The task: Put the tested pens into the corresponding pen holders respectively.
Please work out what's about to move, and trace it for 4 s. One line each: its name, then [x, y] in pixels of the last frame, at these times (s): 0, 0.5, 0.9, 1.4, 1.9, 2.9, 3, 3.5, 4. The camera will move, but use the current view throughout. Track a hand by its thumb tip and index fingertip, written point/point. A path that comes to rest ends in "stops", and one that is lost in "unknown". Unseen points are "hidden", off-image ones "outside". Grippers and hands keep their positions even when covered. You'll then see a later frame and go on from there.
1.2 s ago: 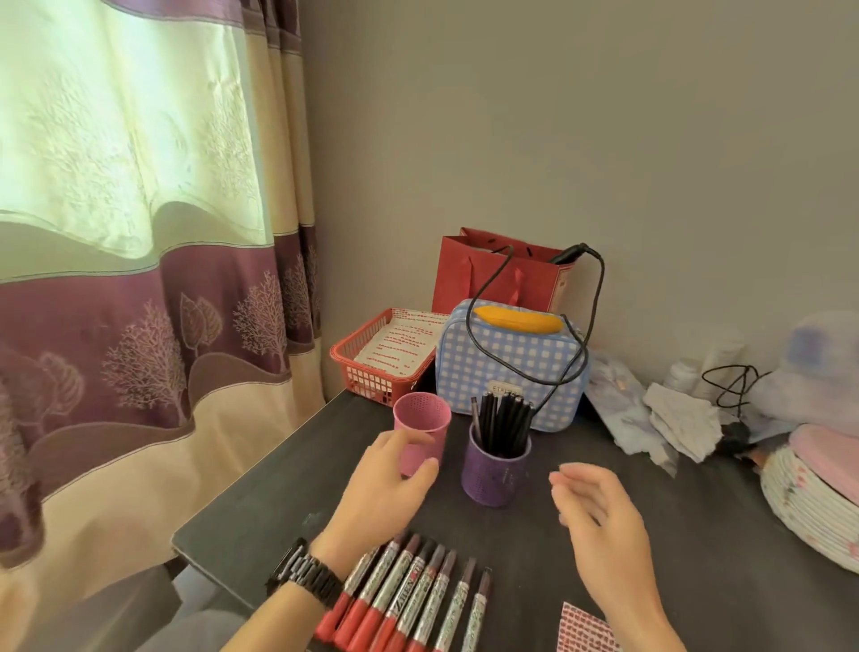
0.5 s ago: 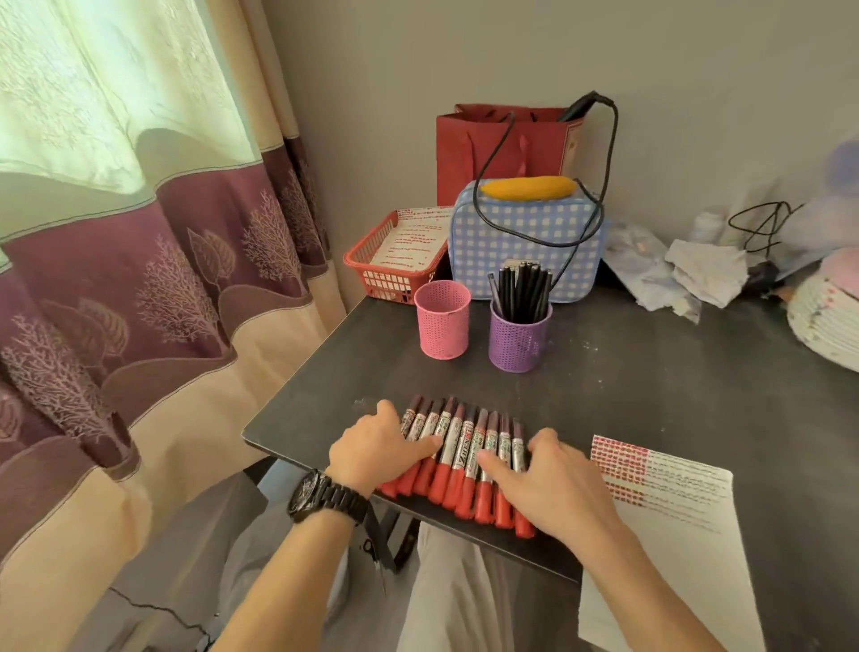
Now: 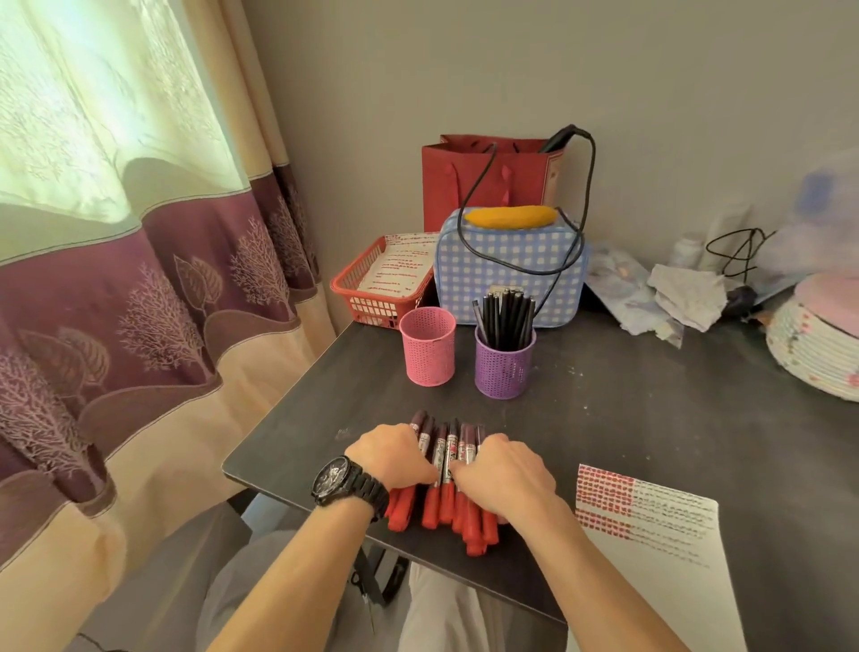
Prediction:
bunch of red markers: [416, 477] [419, 473] [416, 476] [416, 436] [392, 418] [359, 307] [367, 276] [412, 304] [428, 316]
bunch of red markers: [472, 487] [468, 487] [473, 486] [521, 430] [483, 412] [501, 416] [505, 416] [507, 416] [497, 321]
left hand: [433, 470]/[406, 460] [441, 457]/[417, 456] [448, 467]/[421, 464] [427, 447]/[418, 444] [431, 416]/[405, 383] [371, 286]/[369, 292] [373, 250]/[372, 257] [427, 293]/[425, 298] [436, 307]/[428, 298]
right hand: [450, 459]/[490, 450] [440, 470]/[474, 452] [438, 484]/[466, 475] [489, 407]/[499, 415] [447, 415]/[462, 396] [474, 401]/[487, 410] [475, 404]/[490, 411] [476, 408]/[490, 416] [475, 306]/[480, 320]

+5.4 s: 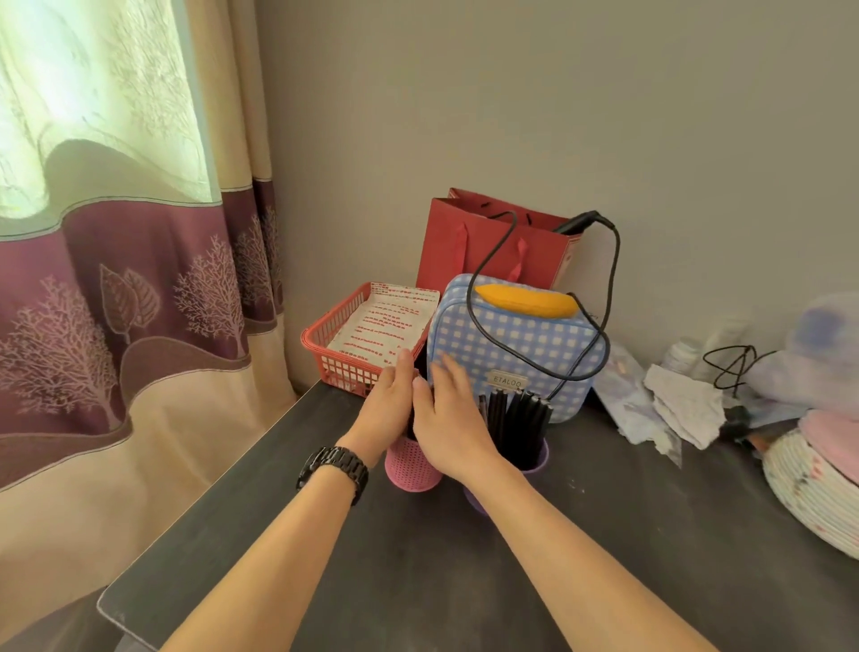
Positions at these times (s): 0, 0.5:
left hand: [409, 346]/[422, 367] [413, 508]/[390, 434]
right hand: [416, 375]/[433, 354] [403, 386]/[413, 367]

